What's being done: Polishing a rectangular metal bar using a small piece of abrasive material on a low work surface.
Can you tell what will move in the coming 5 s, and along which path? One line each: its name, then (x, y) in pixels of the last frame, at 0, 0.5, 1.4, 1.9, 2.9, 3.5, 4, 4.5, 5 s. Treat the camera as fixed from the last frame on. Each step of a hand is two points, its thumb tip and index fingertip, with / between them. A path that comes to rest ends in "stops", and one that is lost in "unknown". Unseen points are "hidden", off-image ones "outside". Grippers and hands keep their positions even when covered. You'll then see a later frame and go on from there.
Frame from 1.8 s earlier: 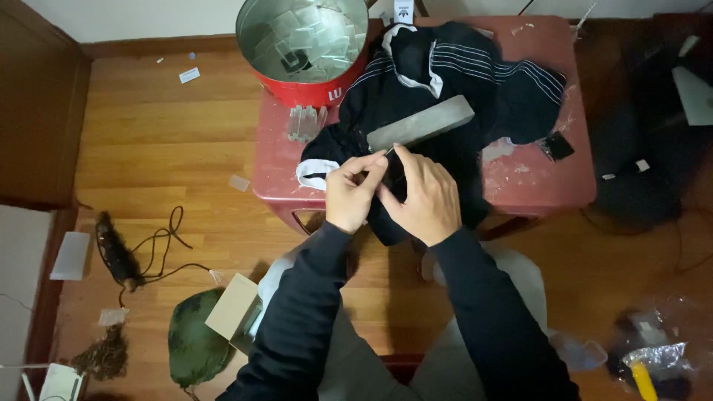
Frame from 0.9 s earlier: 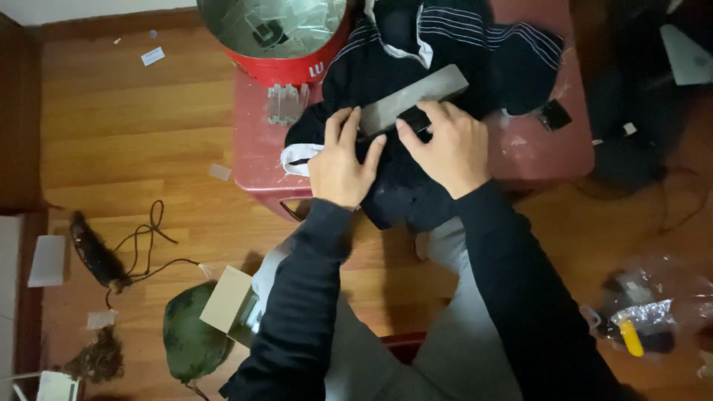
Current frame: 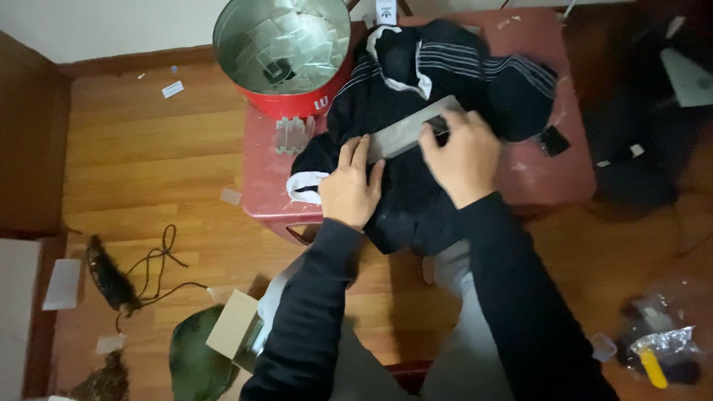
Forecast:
small dark square piece: (439, 127) (417, 140) (417, 135) (400, 143) (390, 148) (404, 138) (422, 126) (389, 147) (430, 120)
right hand: (424, 129)/(443, 115) (400, 144)/(418, 128) (397, 137)/(417, 124) (383, 146)/(400, 131) (372, 150)/(390, 134) (389, 141)/(405, 126) (404, 126)/(427, 116) (372, 148)/(391, 131) (417, 122)/(438, 107)

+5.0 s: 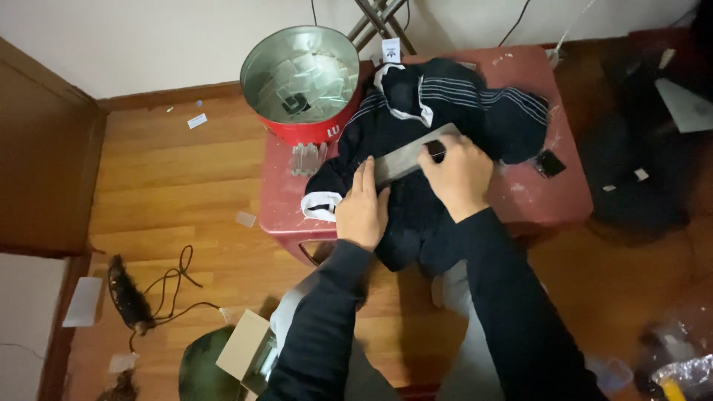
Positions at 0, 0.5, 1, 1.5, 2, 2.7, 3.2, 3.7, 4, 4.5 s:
small dark square piece: (436, 149) (401, 171) (428, 151) (415, 160) (404, 166) (412, 160) (413, 159) (429, 149) (430, 148) (405, 167)
right hand: (423, 151)/(442, 138) (386, 174)/(401, 158) (415, 150)/(434, 145) (402, 161)/(417, 152) (392, 166)/(409, 159) (397, 161)/(414, 153) (397, 157)/(414, 151) (416, 147)/(432, 143) (416, 147)/(434, 143) (391, 168)/(405, 157)

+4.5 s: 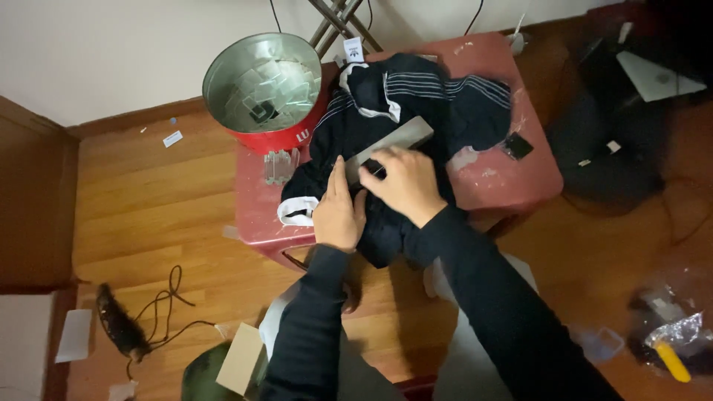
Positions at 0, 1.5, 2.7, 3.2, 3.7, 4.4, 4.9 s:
small dark square piece: (374, 168) (375, 168) (384, 158) (401, 146) (377, 171) (393, 152) (380, 170)
right hand: (360, 170)/(374, 158) (362, 172)/(375, 160) (372, 159)/(387, 150) (388, 146)/(404, 138) (364, 173)/(377, 161) (379, 153)/(395, 145) (366, 172)/(379, 157)

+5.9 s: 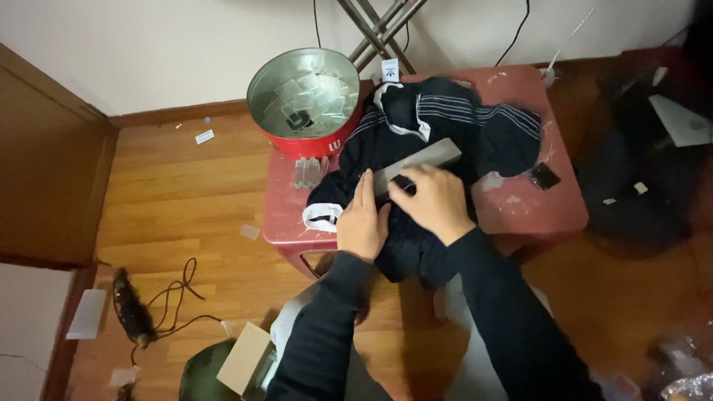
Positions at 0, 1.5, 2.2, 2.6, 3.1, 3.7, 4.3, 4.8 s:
small dark square piece: (403, 184) (405, 183) (421, 167) (425, 161) (410, 175) (405, 180) (402, 183) (422, 159)
right hand: (389, 186)/(402, 172) (389, 184)/(404, 172) (408, 166)/(422, 161) (414, 161)/(430, 154) (395, 175)/(412, 167) (392, 182)/(405, 169) (391, 182)/(408, 173) (410, 157)/(428, 155)

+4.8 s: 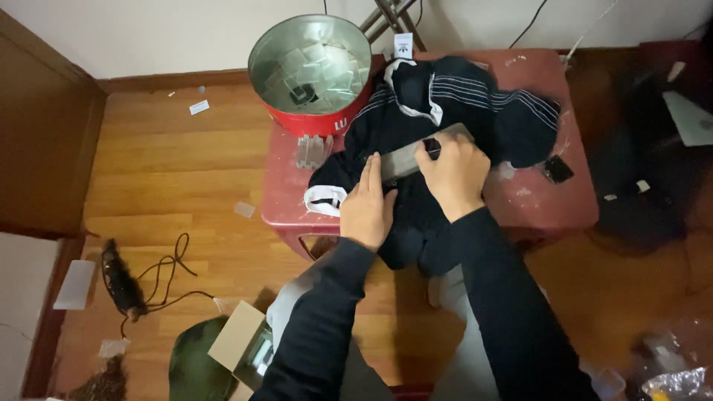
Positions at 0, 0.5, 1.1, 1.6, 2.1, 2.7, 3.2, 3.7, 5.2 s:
small dark square piece: (431, 147) (407, 173) (405, 170) (421, 147) (413, 165) (411, 171) (415, 167) (429, 154) (426, 158)
right hand: (420, 145)/(437, 144) (395, 174)/(412, 166) (388, 169)/(408, 163) (409, 146)/(426, 138) (398, 165)/(416, 157) (393, 170)/(410, 163) (399, 164)/(414, 160) (414, 151)/(431, 147) (413, 155)/(428, 155)

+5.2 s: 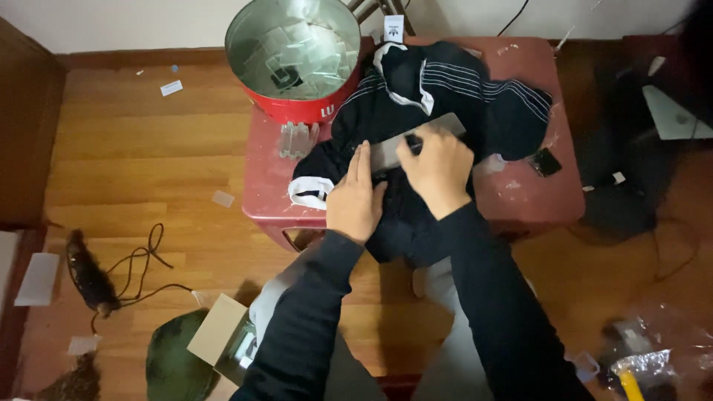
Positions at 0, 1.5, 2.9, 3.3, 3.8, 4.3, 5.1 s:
small dark square piece: (413, 143) (407, 147) (408, 150) (401, 162) (417, 139) (409, 147) (399, 160)
right hand: (400, 140)/(416, 140) (395, 146)/(413, 145) (396, 149)/(413, 146) (387, 160)/(407, 156) (403, 136)/(420, 136) (397, 147)/(414, 144) (389, 156)/(408, 151)

